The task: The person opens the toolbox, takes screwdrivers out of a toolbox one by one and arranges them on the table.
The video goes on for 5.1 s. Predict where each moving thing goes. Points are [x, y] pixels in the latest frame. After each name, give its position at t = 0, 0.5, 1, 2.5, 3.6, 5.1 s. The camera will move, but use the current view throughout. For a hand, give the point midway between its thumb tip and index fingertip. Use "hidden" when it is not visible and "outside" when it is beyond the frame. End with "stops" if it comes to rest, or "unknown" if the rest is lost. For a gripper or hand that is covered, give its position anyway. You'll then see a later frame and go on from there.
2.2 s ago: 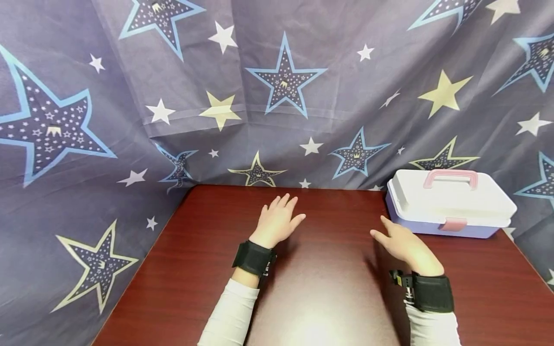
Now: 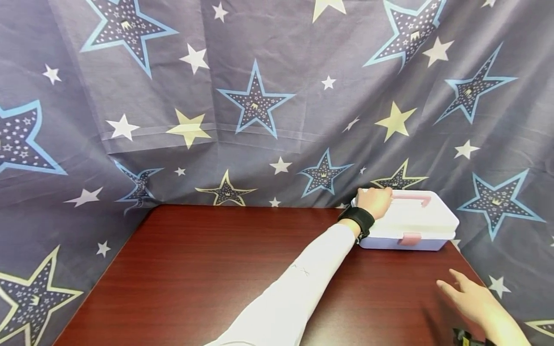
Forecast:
white and lavender toolbox with pink handle: [407, 221] [392, 228] [363, 244] [301, 270] stops
left hand: [379, 197] [363, 203] [334, 223] [287, 260] [268, 250] [267, 249]
right hand: [432, 273] [423, 275] [381, 257] [320, 248] [321, 263] [319, 263]

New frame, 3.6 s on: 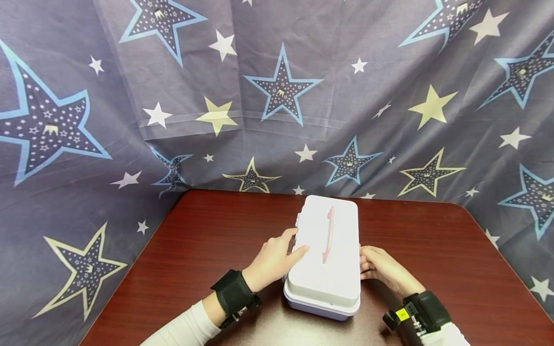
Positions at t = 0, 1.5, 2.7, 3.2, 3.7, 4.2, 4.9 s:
left hand: [292, 237] [292, 237] [292, 236] [292, 236] [292, 237] [320, 233] [270, 221]
right hand: [345, 254] [344, 253] [347, 249] [357, 262] [340, 264] [339, 264] [342, 267]

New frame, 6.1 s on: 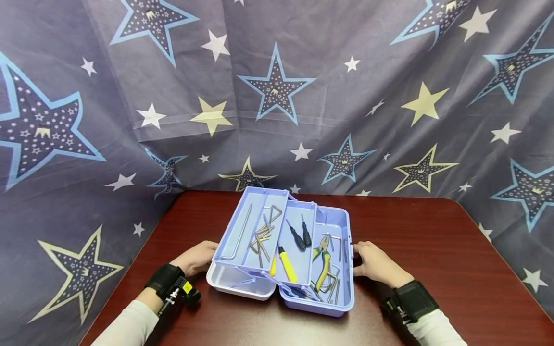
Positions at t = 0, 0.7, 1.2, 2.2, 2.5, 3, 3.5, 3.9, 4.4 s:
white and lavender toolbox with pink handle: [286, 253] [307, 256] [320, 256] stops
black-handled screwdriver: [306, 233] [306, 233] [306, 233] [324, 238] [325, 238] [349, 230] [417, 240] [420, 260] hidden
left hand: [223, 256] [232, 259] [245, 261] stops
right hand: [338, 262] [363, 259] [372, 257] [312, 235] [314, 236] [342, 230] [407, 244] [411, 261] unknown

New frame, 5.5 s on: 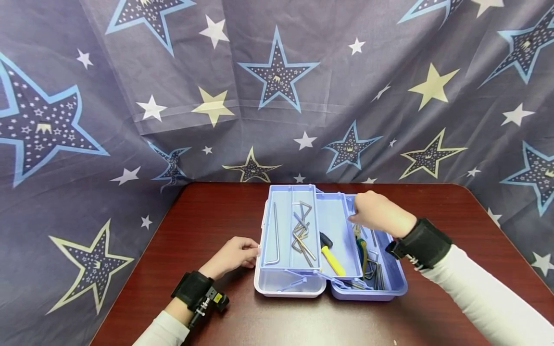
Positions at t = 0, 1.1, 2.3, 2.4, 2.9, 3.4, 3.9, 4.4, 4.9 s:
black-handled screwdriver: [325, 238] [325, 236] [421, 223] [430, 226] [440, 249] stops
right hand: [345, 221] [319, 237] [416, 233] [424, 235] [432, 254] unknown

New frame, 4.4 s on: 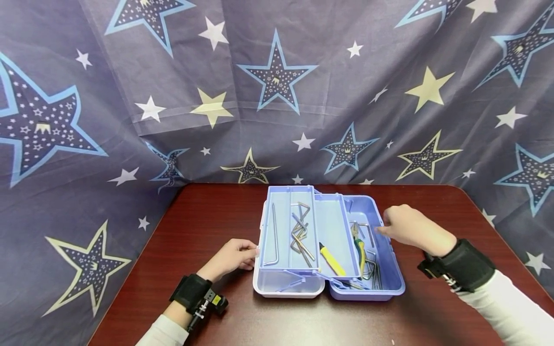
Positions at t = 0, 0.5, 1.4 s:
yellow-handled screwdriver: [330, 258] [330, 258] [348, 241]
right hand: [371, 231] [331, 253] [343, 245]

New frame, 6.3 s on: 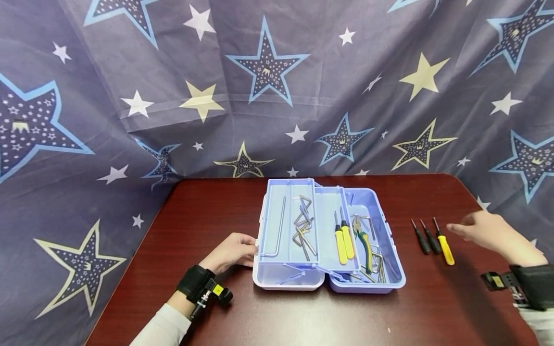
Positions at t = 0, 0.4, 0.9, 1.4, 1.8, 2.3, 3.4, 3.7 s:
yellow-handled screwdriver: [340, 241] [340, 241] [340, 241] [336, 245] [338, 240] [384, 227] [410, 251] [409, 248]

